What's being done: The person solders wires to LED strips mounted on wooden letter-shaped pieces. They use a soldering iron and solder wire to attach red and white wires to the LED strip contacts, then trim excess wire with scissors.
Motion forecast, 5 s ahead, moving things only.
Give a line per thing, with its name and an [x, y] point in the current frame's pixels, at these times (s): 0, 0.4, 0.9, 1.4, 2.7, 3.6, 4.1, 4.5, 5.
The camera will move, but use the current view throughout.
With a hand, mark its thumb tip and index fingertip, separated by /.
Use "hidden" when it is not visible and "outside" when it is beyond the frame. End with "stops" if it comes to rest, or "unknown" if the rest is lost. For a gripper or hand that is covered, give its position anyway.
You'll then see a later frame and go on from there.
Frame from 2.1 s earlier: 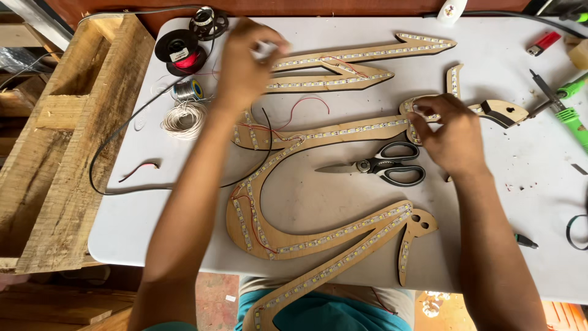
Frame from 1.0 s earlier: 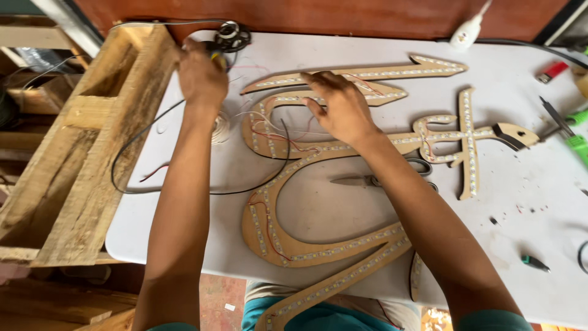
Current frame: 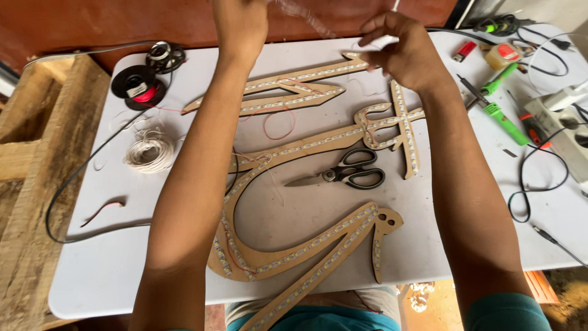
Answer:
solder spool with blue and yellow label: [231, 50] [265, 36] [263, 50] stops
wooden calligraphy cutout with LED strips: [292, 150] [292, 150] [292, 150] [292, 150] [256, 161] stops
thin strand of solder wire: [312, 20] [337, 59] [327, 61] [327, 56] [346, 73] [402, 102] [304, 79] [300, 80] [427, 108]
right hand: [360, 52]/[364, 38] [410, 69]/[406, 70] [397, 69]/[392, 67] [394, 61]/[390, 56] [410, 96]/[403, 88] [428, 106]/[428, 106] [418, 119]/[406, 111] [423, 124]/[402, 114] [429, 111]/[430, 107]

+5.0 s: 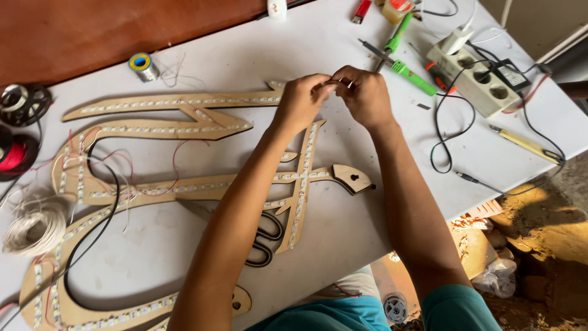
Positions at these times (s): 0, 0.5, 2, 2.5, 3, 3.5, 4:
soldering iron with ribbed green handle: [400, 68] [400, 68] [397, 41] [404, 57] [378, 72] [400, 46] [423, 19]
thin strand of solder wire: [331, 83] [319, 79] [199, 83] [203, 86] [205, 88] [207, 86] hidden
left hand: [331, 87]/[331, 79] [306, 82]/[309, 83] [303, 81]/[302, 83] [303, 84]/[302, 86] [298, 90]/[300, 93] stops
right hand: [334, 85]/[333, 80] [335, 81]/[338, 79] [416, 39]/[428, 42] [427, 41]/[433, 58] [394, 55]/[389, 71] [440, 26]/[443, 28] [442, 17]/[433, 37]

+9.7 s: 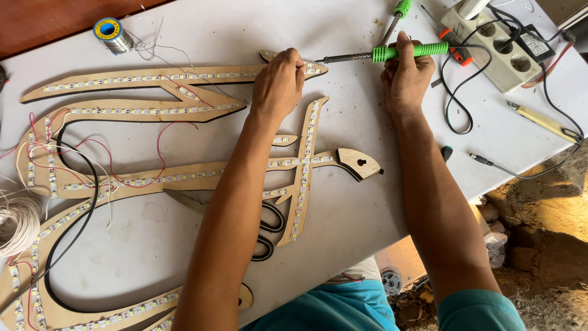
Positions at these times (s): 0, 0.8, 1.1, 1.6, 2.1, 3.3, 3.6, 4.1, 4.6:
right hand: [403, 34]/[395, 53] [396, 36]/[391, 55] [397, 35]/[391, 55] [397, 36]/[390, 55] [396, 36]/[391, 56] [402, 35]/[395, 53] [412, 33]/[404, 52] stops

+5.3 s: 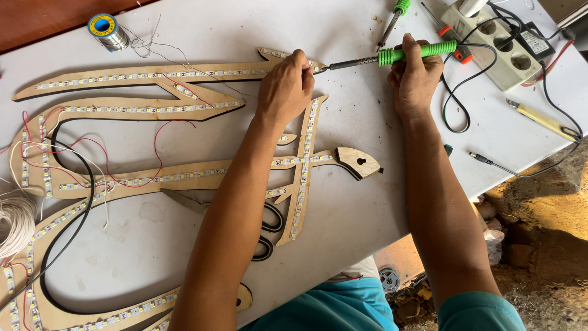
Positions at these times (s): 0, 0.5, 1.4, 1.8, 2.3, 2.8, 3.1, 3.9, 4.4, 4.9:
left hand: [306, 71]/[303, 70] [307, 71]/[304, 71] [308, 70]/[304, 69] [310, 69]/[305, 70] [310, 68]/[305, 70] [307, 65]/[302, 67] [299, 58]/[298, 61] [309, 69]/[306, 71] stops

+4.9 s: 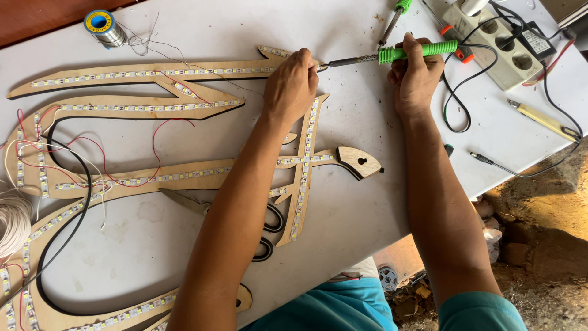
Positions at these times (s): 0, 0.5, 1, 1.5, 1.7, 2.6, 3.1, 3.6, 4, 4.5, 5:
soldering iron with ribbed green handle: [388, 55] [387, 55] [388, 55] [388, 55] [388, 55] [405, 35] [410, 28] [420, 33] [419, 34] [410, 40] [400, 37]
thin strand of solder wire: [183, 57] [182, 57] [183, 58] [183, 57] [183, 57] [175, 58] [119, 60] [224, 24] [212, 56] stops
left hand: [309, 69]/[307, 70] [310, 70]/[308, 70] [310, 70]/[309, 69] [311, 69]/[309, 69] [311, 69]/[309, 69] [252, 1]/[250, 10] outside/[195, 8] outside/[201, 3] outside [305, 37]/[290, 22] [194, 53]/[196, 53]
right hand: [408, 37]/[402, 53] [409, 37]/[401, 54] [409, 37]/[402, 54] [409, 37]/[401, 54] [409, 38]/[402, 54] [429, 25]/[421, 38] [439, 18]/[422, 33] [449, 31]/[429, 40] [451, 41]/[421, 37] [426, 40]/[410, 45] [399, 42]/[398, 43]

